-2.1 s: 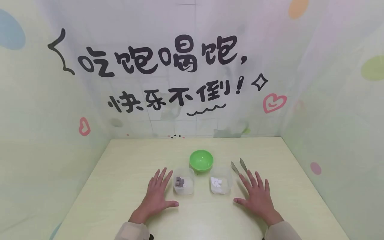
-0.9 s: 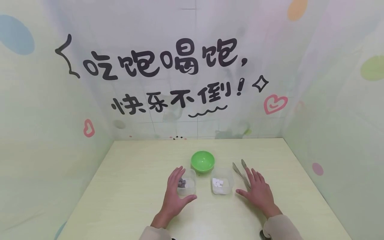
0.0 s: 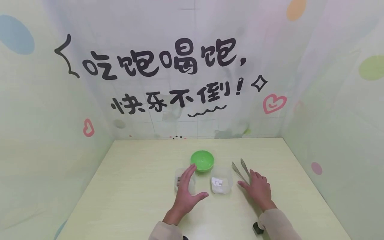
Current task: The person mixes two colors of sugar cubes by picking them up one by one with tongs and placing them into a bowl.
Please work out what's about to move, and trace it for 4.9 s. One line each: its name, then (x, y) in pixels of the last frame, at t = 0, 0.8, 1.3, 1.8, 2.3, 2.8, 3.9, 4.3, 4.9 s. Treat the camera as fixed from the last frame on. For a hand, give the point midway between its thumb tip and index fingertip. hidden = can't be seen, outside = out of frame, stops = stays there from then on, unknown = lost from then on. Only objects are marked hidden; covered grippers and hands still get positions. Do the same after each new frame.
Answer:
metal tongs: (244, 174) (245, 176) (245, 175) (243, 174) (243, 172) (243, 171) (240, 175) (238, 178) (233, 176)
left hand: (197, 179) (205, 183) (206, 182) (208, 182) (212, 183) (211, 183) (211, 178) (211, 177) (212, 175)

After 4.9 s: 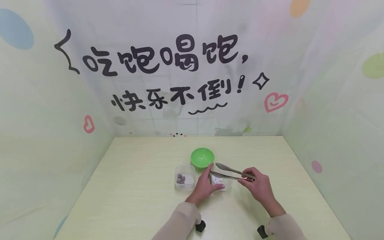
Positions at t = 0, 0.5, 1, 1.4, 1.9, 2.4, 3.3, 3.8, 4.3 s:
metal tongs: (233, 174) (234, 174) (233, 177) (232, 175) (233, 173) (233, 173) (234, 171) (235, 167) (234, 163)
white sugar cube: hidden hidden hidden hidden hidden hidden (214, 172) (213, 168) (212, 163)
right hand: (235, 177) (236, 176) (233, 176) (232, 174) (232, 172) (232, 171) (235, 170) (236, 166) (236, 163)

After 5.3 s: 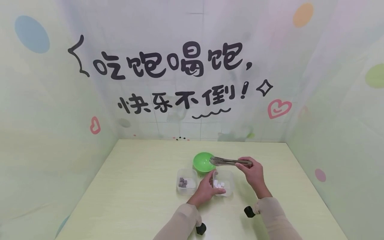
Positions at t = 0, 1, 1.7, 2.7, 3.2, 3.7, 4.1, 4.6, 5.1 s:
metal tongs: (231, 162) (237, 171) (238, 181) (237, 182) stops
white sugar cube: (211, 161) (206, 167) stops
right hand: (231, 162) (239, 170) (240, 180) (236, 181) stops

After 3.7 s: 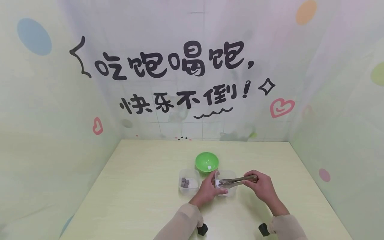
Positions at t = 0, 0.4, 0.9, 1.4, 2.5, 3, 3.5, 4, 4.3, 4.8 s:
metal tongs: (238, 181) (237, 181) (237, 180) (237, 180) (240, 172) (239, 167) (235, 164) (233, 163) (231, 164) (235, 165)
white sugar cube: hidden hidden hidden hidden (220, 170) (218, 164) (215, 161) (213, 161) (205, 163) (205, 163)
right hand: (238, 179) (238, 179) (237, 178) (237, 179) (242, 172) (241, 167) (235, 164) (233, 163) (232, 163) (237, 166)

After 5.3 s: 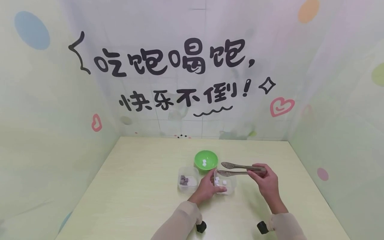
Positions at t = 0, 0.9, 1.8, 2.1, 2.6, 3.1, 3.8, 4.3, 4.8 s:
metal tongs: (241, 170) (238, 175) (236, 177) (236, 176) (238, 174) (238, 171) (235, 162) (232, 159) (231, 158)
white sugar cube: hidden hidden hidden (221, 179) (220, 176) (218, 172) (215, 163) (212, 159) (211, 158)
right hand: (245, 169) (239, 172) (236, 174) (237, 173) (239, 171) (241, 168) (238, 161) (235, 157) (234, 157)

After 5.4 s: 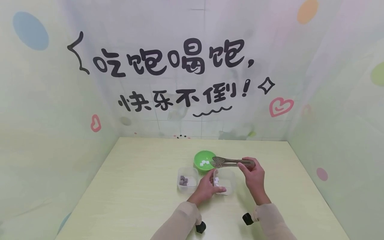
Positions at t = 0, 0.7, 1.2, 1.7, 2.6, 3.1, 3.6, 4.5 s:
metal tongs: (233, 163) (239, 173) (236, 175) (235, 176) (234, 177) (233, 178) (233, 179) (237, 177)
right hand: (235, 161) (242, 171) (237, 172) (235, 174) (233, 175) (232, 176) (233, 177) (238, 177)

